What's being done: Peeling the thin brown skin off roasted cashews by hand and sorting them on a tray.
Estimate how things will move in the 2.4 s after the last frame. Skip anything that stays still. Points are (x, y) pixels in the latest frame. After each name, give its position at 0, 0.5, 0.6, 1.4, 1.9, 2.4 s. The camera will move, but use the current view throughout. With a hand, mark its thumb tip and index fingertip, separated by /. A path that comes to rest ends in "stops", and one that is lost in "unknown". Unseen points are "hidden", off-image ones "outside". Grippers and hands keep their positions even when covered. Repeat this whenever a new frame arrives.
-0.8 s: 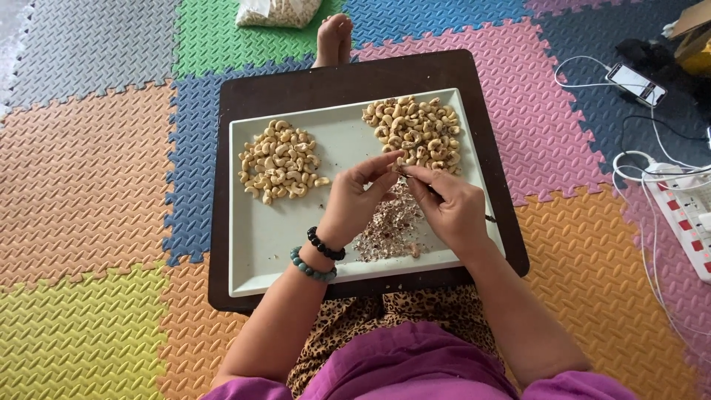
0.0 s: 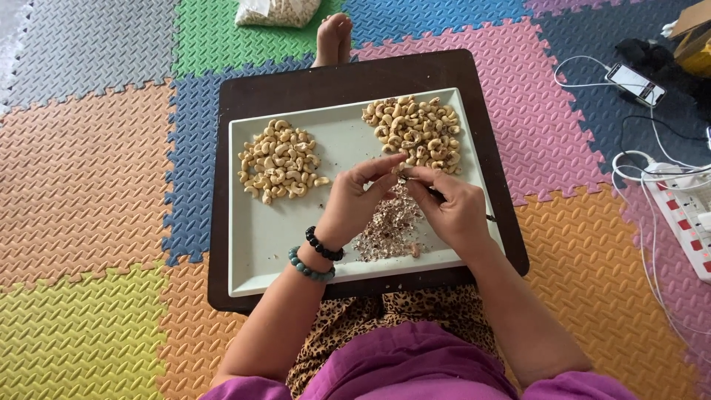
left hand: (397, 176)/(401, 153) (394, 178)/(400, 159) (396, 178)/(401, 161) (391, 173)/(402, 169) (393, 170)/(400, 160) (388, 172)/(392, 152)
right hand: (403, 181)/(407, 170) (410, 180)/(407, 167) (412, 180)/(408, 169) (418, 174)/(411, 163) (404, 181)/(404, 173) (410, 181)/(409, 164)

